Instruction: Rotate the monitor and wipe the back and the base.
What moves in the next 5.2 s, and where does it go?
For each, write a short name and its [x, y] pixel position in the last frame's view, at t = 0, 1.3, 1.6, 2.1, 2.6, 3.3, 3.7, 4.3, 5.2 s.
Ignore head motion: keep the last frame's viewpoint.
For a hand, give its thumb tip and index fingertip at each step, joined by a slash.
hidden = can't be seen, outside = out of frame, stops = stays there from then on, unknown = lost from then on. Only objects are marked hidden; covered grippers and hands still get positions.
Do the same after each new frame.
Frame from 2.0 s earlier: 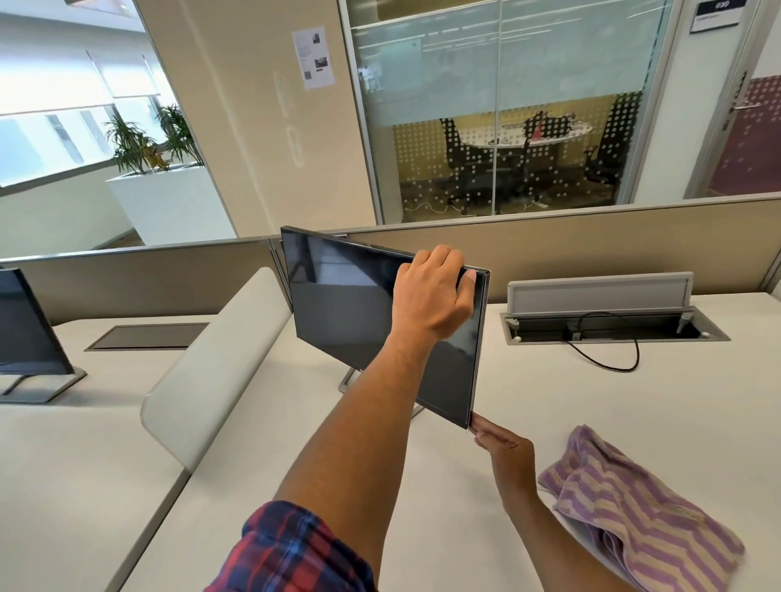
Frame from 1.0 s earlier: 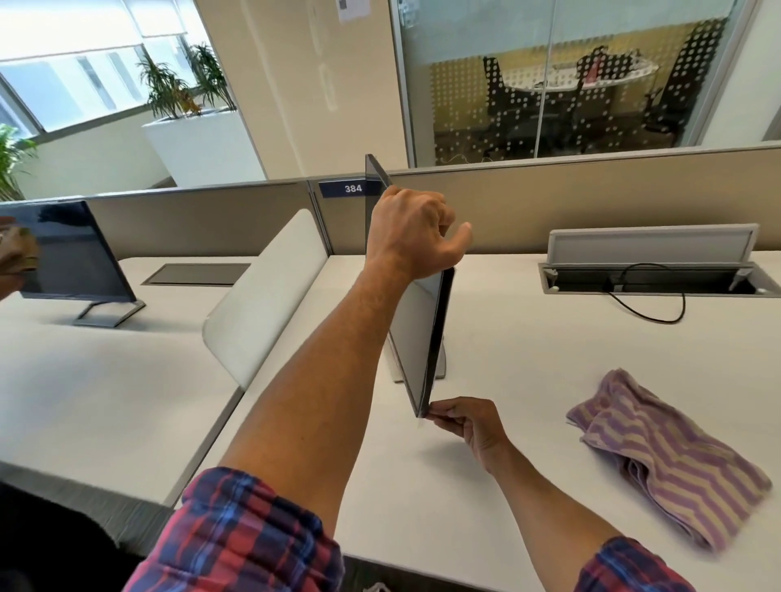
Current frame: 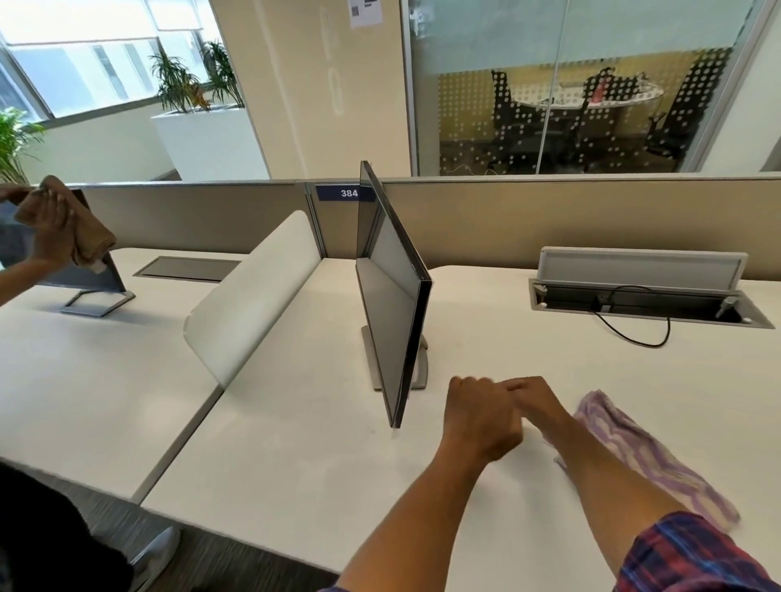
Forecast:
black Dell monitor: [389, 290] [387, 282] [387, 283] [377, 275] [399, 253] [401, 248] [399, 246] [388, 244] [388, 244]
purple striped cloth: [647, 461] [647, 461] [647, 461] [647, 461] [647, 461] [647, 461] [647, 461] [647, 461] [589, 457]
left hand: [504, 405]/[497, 413] [441, 372]/[413, 379] [428, 377]/[404, 384] [409, 385]/[394, 385] [374, 370]/[367, 356] [354, 351]/[357, 332] [355, 350]/[357, 340] [512, 404]/[503, 396] [570, 430]/[555, 431]
right hand: [502, 402]/[495, 399] [412, 337]/[410, 330] [414, 337]/[412, 324] [429, 346]/[423, 325] [422, 347]/[421, 341] [399, 365]/[409, 342] [405, 368]/[415, 349] [564, 407]/[567, 390] [605, 456]/[638, 439]

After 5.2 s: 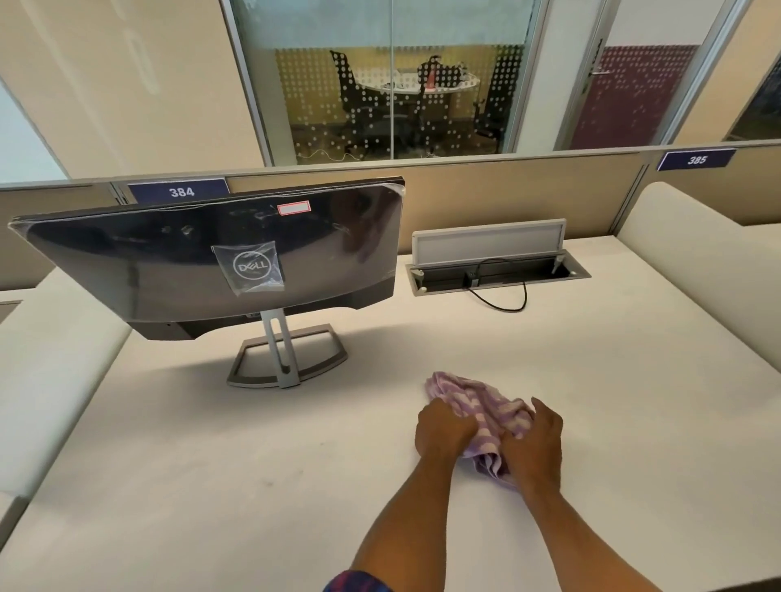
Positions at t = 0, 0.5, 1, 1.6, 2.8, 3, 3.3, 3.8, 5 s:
black Dell monitor: [242, 256] [242, 256] [242, 256] [251, 256] [257, 259] stops
purple striped cloth: [483, 421] [432, 409] [374, 385] [284, 314] [181, 271] [177, 260] [167, 267] [165, 298] [159, 285]
left hand: [471, 416]/[459, 421] [420, 398]/[390, 389] [339, 380]/[320, 383] [143, 278]/[127, 236] [16, 250]/[26, 216] [19, 249]/[24, 217] [25, 249]/[25, 220] [42, 248]/[26, 215] [30, 246]/[27, 213]
right hand: [503, 430]/[525, 405] [442, 399]/[458, 396] [387, 349]/[395, 341] [249, 295]/[253, 275] [115, 300]/[68, 256] [120, 282]/[56, 251] [103, 282]/[62, 250] [115, 295]/[79, 270] [134, 274]/[121, 233]

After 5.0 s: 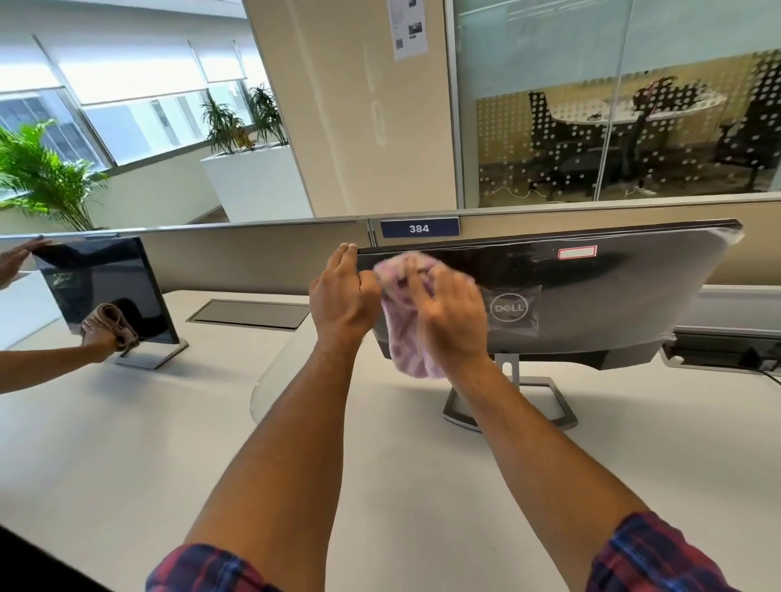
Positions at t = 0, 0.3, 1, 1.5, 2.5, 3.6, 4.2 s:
purple striped cloth: [412, 312] [397, 310] [398, 323] [423, 302] [413, 352] [435, 378] [450, 407]
right hand: [414, 303]/[416, 267] [397, 299]/[397, 259] [396, 310]/[385, 286] [435, 283]/[441, 246] [411, 371]/[389, 359] [432, 383]/[419, 372] [467, 388]/[458, 377]

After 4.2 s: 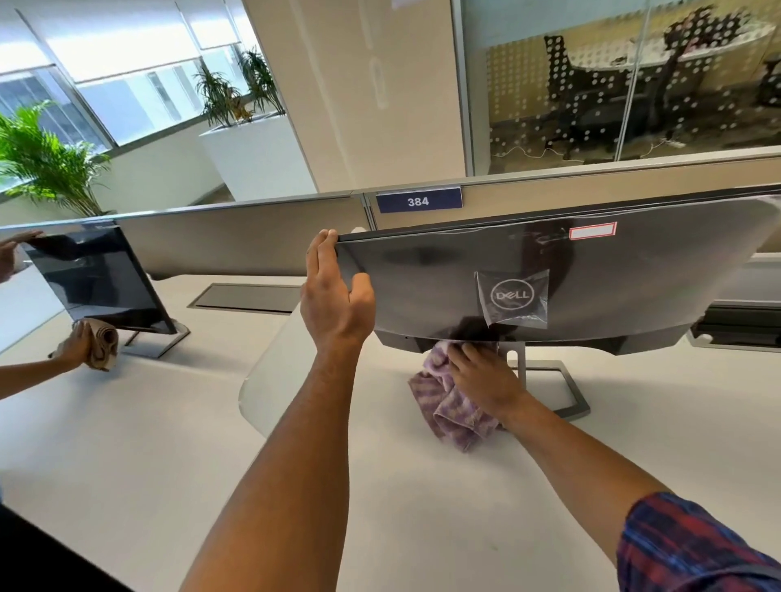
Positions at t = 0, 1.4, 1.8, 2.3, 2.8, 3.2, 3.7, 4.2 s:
black Dell monitor: [517, 283] [537, 285] [533, 286] [540, 287] [543, 288] [530, 283] stops
purple striped cloth: [451, 397] [519, 307] [511, 312] [559, 309] [539, 308] [591, 290] [614, 295] [653, 305]
left hand: [356, 273]/[335, 233] [486, 218]/[490, 210] [480, 215]/[492, 208] [493, 207]/[496, 205] [537, 201]/[538, 213] [540, 198]/[538, 205] [538, 197]/[535, 199] [538, 199]/[535, 199]
right hand: [469, 376]/[459, 365] [518, 285]/[526, 255] [521, 298]/[534, 242] [576, 270]/[601, 223] [512, 302]/[519, 244] [574, 299]/[579, 238] [621, 266]/[650, 211] [677, 273]/[698, 220]

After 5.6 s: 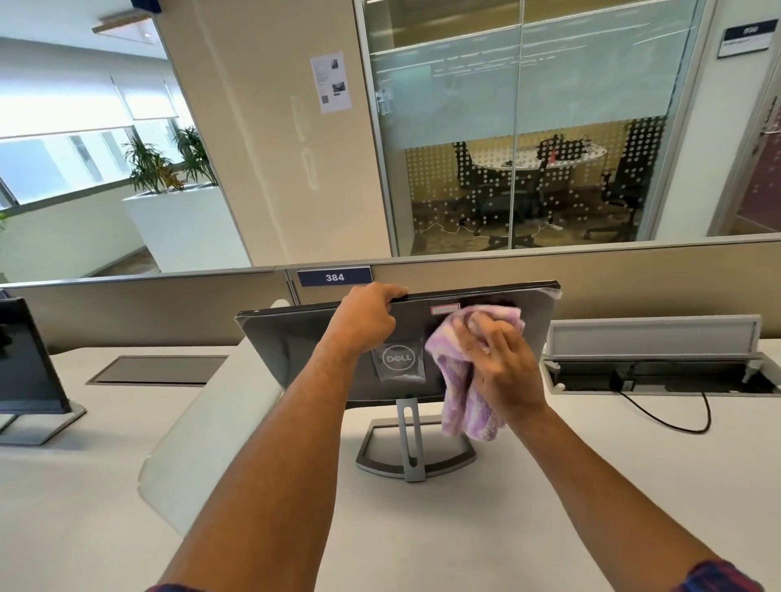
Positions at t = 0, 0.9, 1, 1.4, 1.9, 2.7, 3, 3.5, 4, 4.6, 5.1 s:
purple striped cloth: [469, 369] [500, 403] [500, 407] [483, 419] [457, 436] [493, 436] [479, 429] [452, 429] [432, 429] [487, 433] [467, 432]
right hand: [469, 356]/[459, 325] [507, 371]/[511, 360] [514, 371]/[519, 356] [495, 386]/[501, 364] [464, 408]/[459, 389] [540, 426]/[550, 404] [514, 402]/[518, 403] [475, 412]/[470, 405] [428, 420]/[424, 413] [531, 413]/[539, 400] [451, 464]/[447, 446]

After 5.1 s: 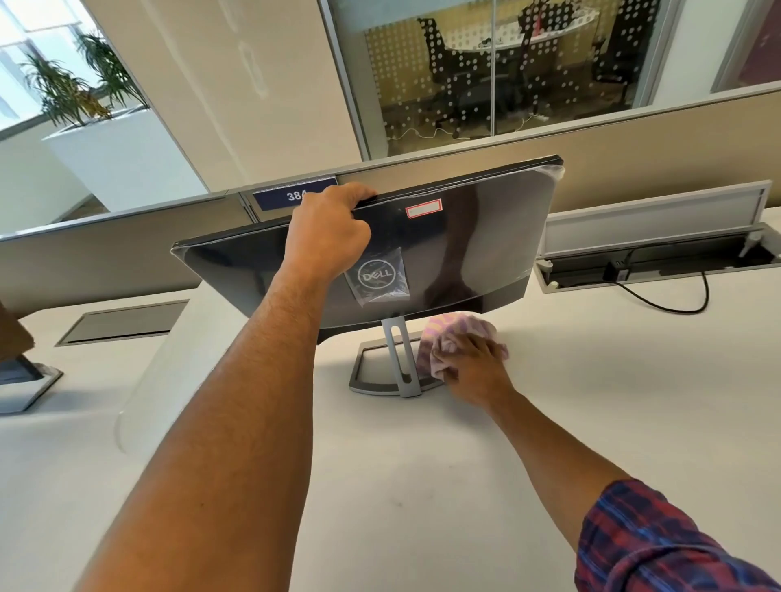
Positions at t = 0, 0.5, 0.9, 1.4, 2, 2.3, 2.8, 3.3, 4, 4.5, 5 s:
purple striped cloth: [459, 342] [469, 347] [444, 377] [414, 387] [471, 376] [507, 375] [423, 355] [482, 387] [589, 422] [582, 427] [599, 449]
left hand: [358, 218]/[374, 186] [357, 218]/[375, 187] [356, 219]/[374, 189] [357, 221]/[375, 190] [355, 215]/[372, 183] [355, 218]/[373, 187] [355, 227]/[374, 193] [353, 222]/[371, 185] [362, 229]/[372, 190] [365, 238]/[373, 194] [366, 243]/[367, 188]
right hand: [445, 375]/[439, 358] [444, 385]/[441, 362] [412, 409]/[407, 373] [365, 406]/[349, 386] [434, 408]/[417, 395] [467, 397]/[440, 378] [406, 362]/[383, 343] [440, 412]/[426, 402] [577, 414]/[573, 411] [556, 415]/[564, 384] [577, 420]/[582, 415]

